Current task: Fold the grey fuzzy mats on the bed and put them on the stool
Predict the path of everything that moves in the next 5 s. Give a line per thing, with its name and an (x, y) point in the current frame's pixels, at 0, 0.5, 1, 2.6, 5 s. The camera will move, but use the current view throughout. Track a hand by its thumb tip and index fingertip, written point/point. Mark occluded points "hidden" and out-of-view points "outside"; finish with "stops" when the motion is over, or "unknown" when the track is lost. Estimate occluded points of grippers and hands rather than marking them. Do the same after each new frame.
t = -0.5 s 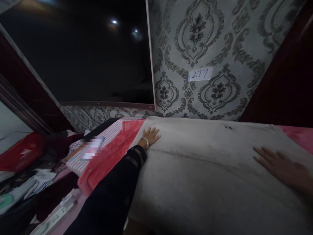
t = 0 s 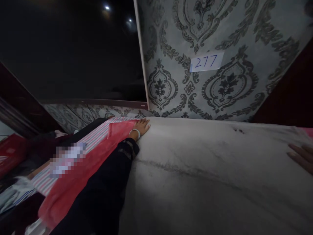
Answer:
left hand: (149, 125)/(148, 120) (150, 122)/(147, 119) (185, 151)/(184, 141) outside/(148, 204) (122, 175)/(121, 160)

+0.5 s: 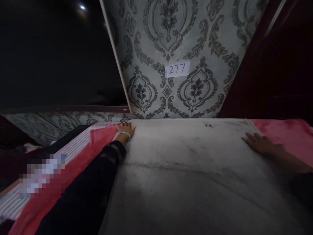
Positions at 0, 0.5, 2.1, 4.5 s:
left hand: (135, 125)/(131, 122) (166, 149)/(166, 140) outside/(132, 204) (107, 182)/(106, 166)
right hand: (242, 133)/(243, 131) (204, 148)/(201, 140) outside outside

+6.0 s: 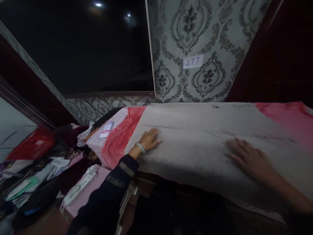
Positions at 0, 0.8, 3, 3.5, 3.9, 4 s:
left hand: (159, 141)/(158, 130) (143, 129)/(140, 124) (138, 128)/(138, 125) (139, 128)/(139, 126) (140, 128)/(140, 125) (141, 126)/(141, 124)

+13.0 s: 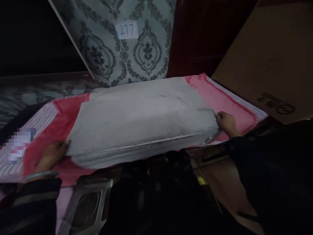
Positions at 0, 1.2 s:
left hand: (70, 140)/(67, 147) (130, 146)/(136, 144)
right hand: (214, 116)/(214, 118) (166, 137)/(163, 138)

